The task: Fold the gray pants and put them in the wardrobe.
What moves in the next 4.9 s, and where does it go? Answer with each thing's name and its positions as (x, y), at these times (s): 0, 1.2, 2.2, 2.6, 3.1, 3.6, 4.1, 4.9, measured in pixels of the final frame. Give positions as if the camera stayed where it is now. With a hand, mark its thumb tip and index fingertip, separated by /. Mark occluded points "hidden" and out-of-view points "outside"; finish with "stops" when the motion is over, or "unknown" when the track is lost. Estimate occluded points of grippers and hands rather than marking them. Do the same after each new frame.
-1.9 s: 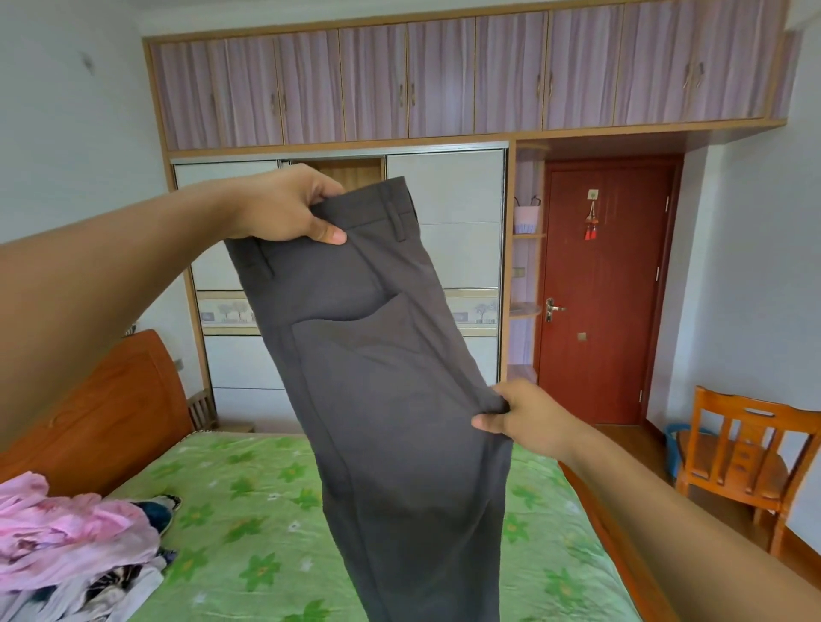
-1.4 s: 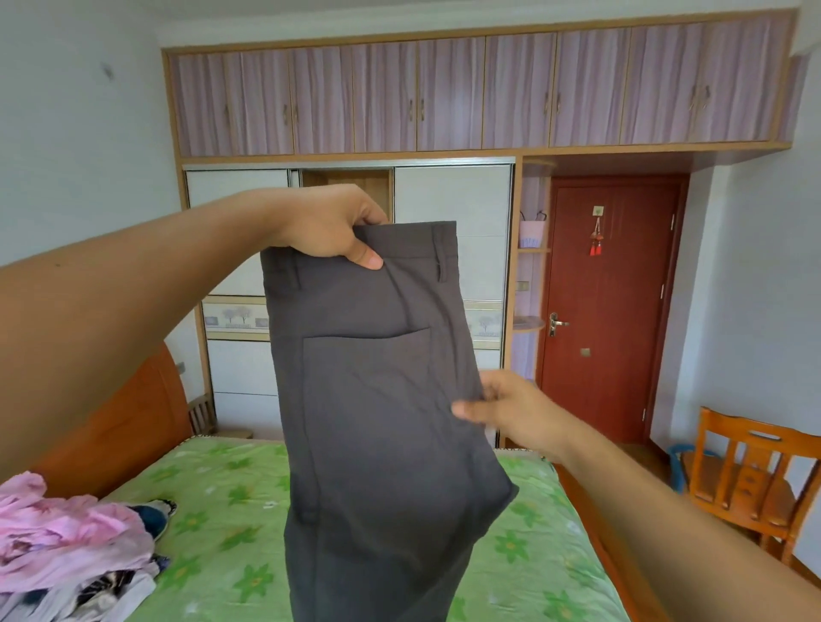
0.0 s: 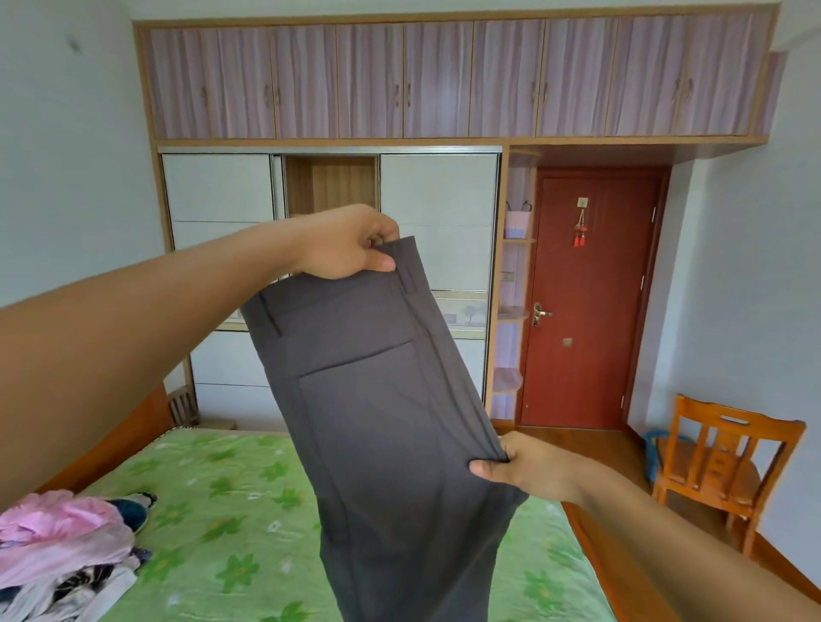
gray pants: (398, 449) (464, 377) outside outside outside outside outside outside
left hand: (392, 266)/(380, 268) (328, 142)/(360, 172) (348, 600)/(354, 607) (373, 617)/(365, 585) outside outside outside outside
right hand: (464, 464)/(462, 466) (587, 199)/(550, 187) (455, 618)/(449, 611) outside/(433, 602) outside outside outside outside

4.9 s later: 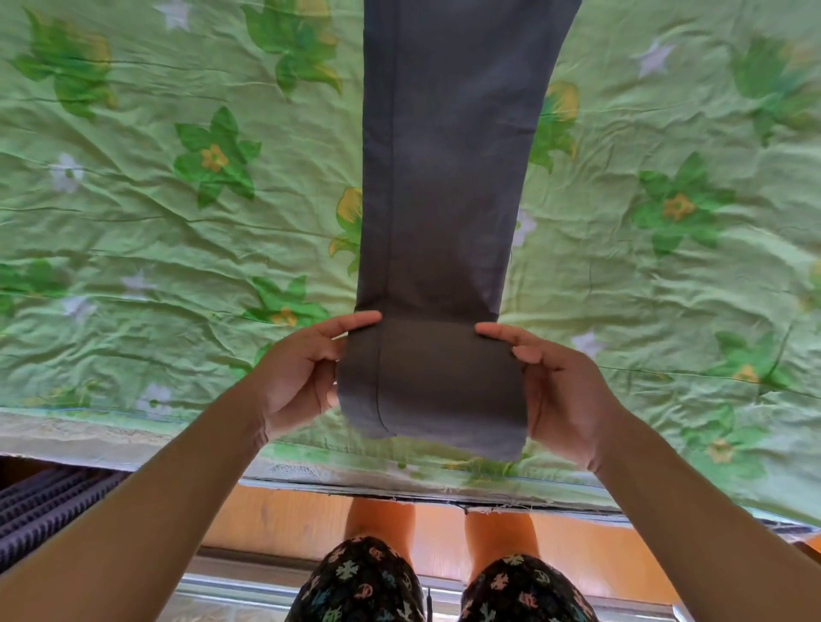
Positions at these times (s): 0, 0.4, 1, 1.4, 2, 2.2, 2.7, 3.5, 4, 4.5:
gray pants: (452, 160) (454, 151) (450, 109) (457, 159) (458, 193) (461, 143) (461, 148) (462, 205) stops
left hand: (355, 360)/(381, 324) (374, 320)/(390, 305) (382, 257)/(391, 252) (390, 329)/(395, 319) (389, 283)/(392, 281) (384, 129)/(382, 121) (397, 310)/(404, 299) (404, 262)/(393, 207) (425, 170)/(419, 111) (432, 43)/outside
right hand: (506, 361)/(473, 336) (495, 321)/(494, 308) (474, 254)/(472, 259) (493, 323)/(507, 333) (484, 288)/(497, 304) (505, 145)/(504, 157) (496, 314)/(493, 307) (464, 276)/(469, 232) (458, 177)/(465, 121) (446, 52)/outside

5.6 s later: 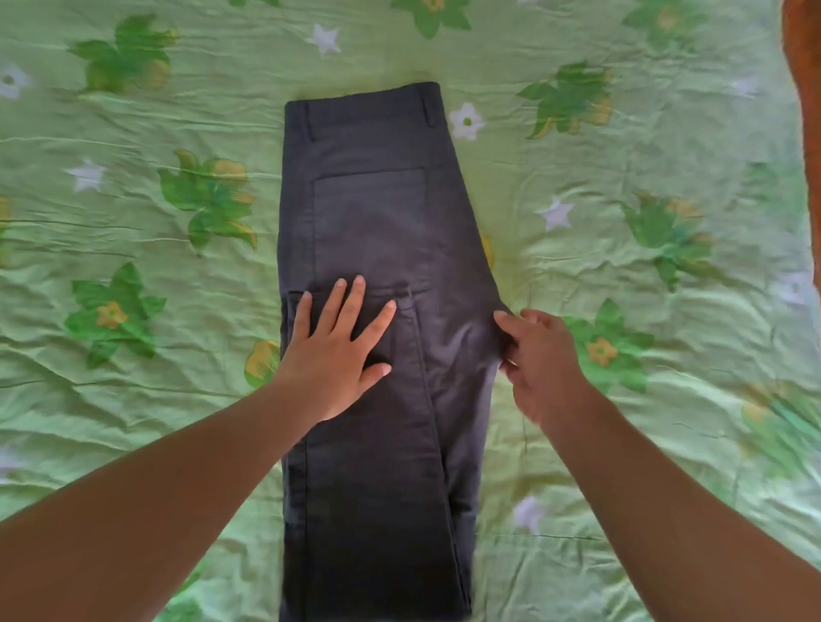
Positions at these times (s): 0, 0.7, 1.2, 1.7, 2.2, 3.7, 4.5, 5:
gray pants: (385, 353) (385, 353) (389, 348) (389, 345) (390, 341) (396, 369) (392, 379) (388, 368)
left hand: (388, 360)/(387, 297) (390, 360)/(387, 297) (390, 360)/(387, 297) (335, 334)/(319, 288) (303, 335)/(300, 320) (306, 607)/(303, 610) (297, 255)/(294, 237) (338, 246)/(330, 199)
right hand: (494, 316)/(514, 312) (499, 311)/(495, 324) (504, 317)/(494, 295) (489, 316)/(542, 293) (389, 331)/(393, 328) (440, 574)/(431, 573) (401, 247)/(407, 259) (366, 248)/(375, 200)

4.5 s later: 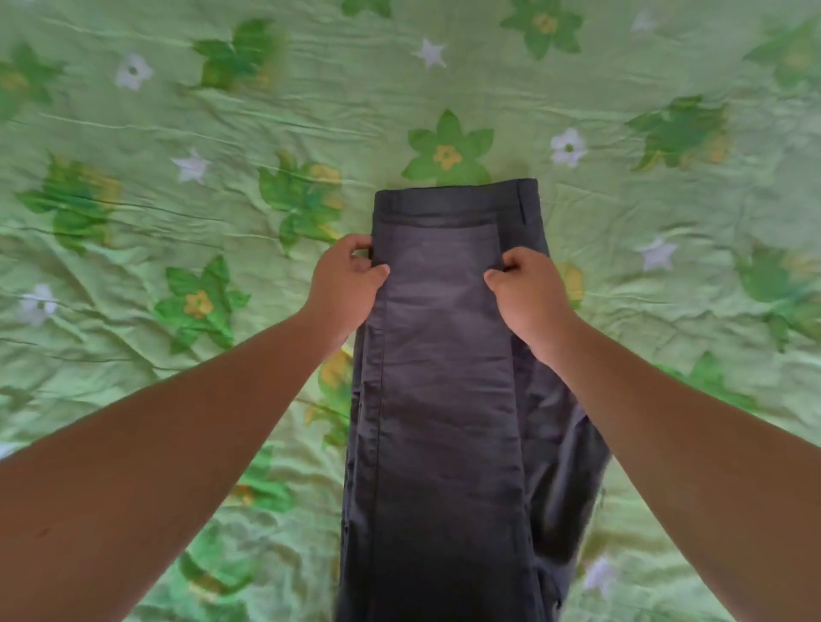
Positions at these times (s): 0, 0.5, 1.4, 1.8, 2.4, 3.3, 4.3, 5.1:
gray pants: (459, 404) (457, 392) (459, 402) (459, 423) (476, 296) (463, 421) (458, 382) (463, 389)
left hand: (384, 267)/(383, 249) (421, 261)/(419, 212) (359, 591)/(360, 528) (320, 597)/(365, 550) (364, 295)/(382, 298) (363, 469)/(374, 445) (434, 381)/(422, 326) (416, 306)/(422, 267)
right hand: (490, 270)/(495, 284) (449, 266)/(463, 219) (508, 607)/(521, 546) outside/(513, 600) (564, 285)/(543, 307) (545, 475)/(522, 445) (458, 376)/(477, 316) (498, 297)/(491, 268)

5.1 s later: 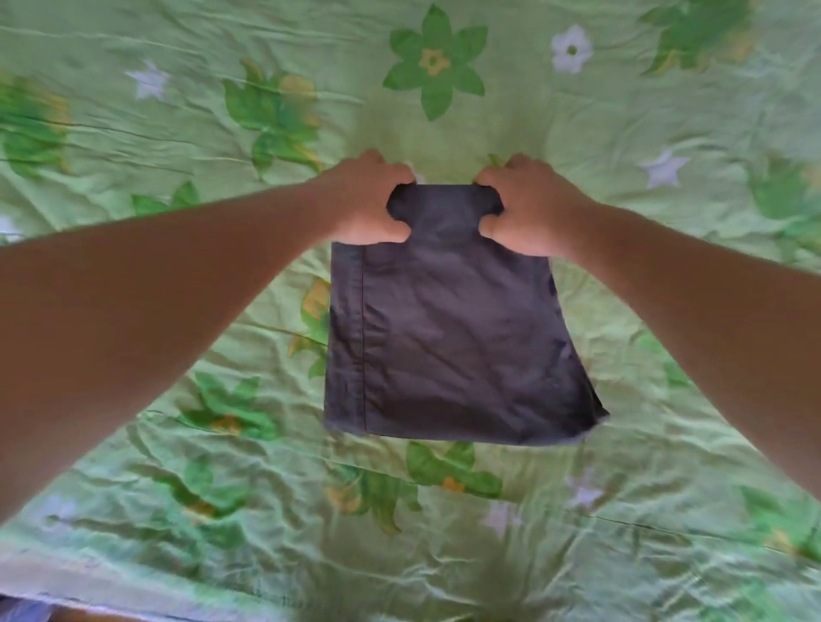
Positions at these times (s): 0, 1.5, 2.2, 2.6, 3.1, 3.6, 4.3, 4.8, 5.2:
gray pants: (452, 321) (476, 303) (478, 318) (502, 346) hidden hidden hidden hidden hidden
left hand: (401, 232)/(407, 191) (460, 282)/(447, 227) (411, 326)/(391, 275) (429, 340)/(430, 265) unknown
right hand: (488, 220)/(482, 190) (485, 279)/(507, 229) (533, 333)/(557, 296) (577, 365)/(585, 295) unknown

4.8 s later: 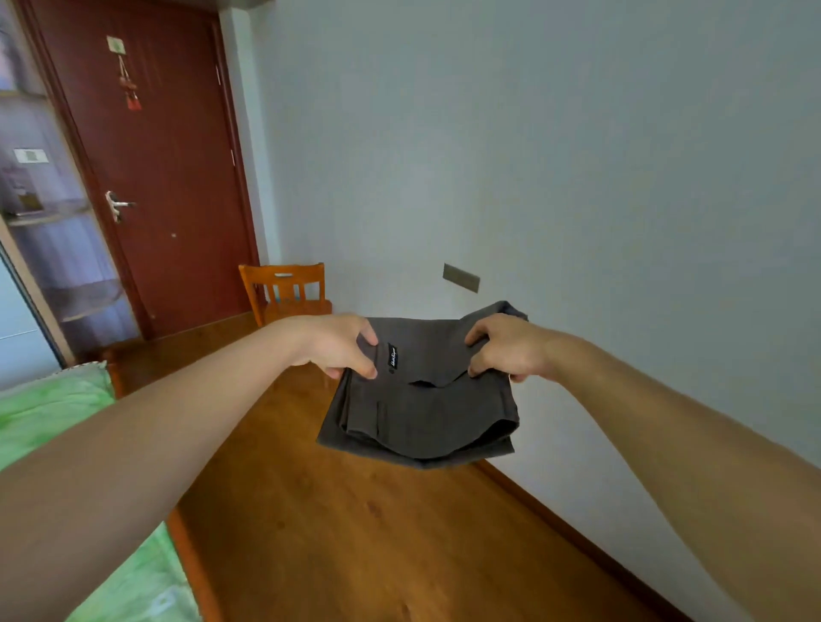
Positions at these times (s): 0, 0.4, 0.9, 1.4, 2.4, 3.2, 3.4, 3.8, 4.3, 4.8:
gray pants: (423, 389) (353, 312) (274, 272) (227, 246) (84, 229) outside outside outside outside outside
left hand: (376, 373)/(379, 340) (318, 302)/(318, 284) (245, 267)/(241, 256) (206, 242)/(197, 235) (64, 224)/(50, 221) outside outside outside outside outside
right hand: (467, 369)/(463, 349) (379, 289)/(376, 278) (292, 252)/(286, 245) (241, 228)/(229, 223) (94, 214)/(79, 211) outside outside outside outside outside

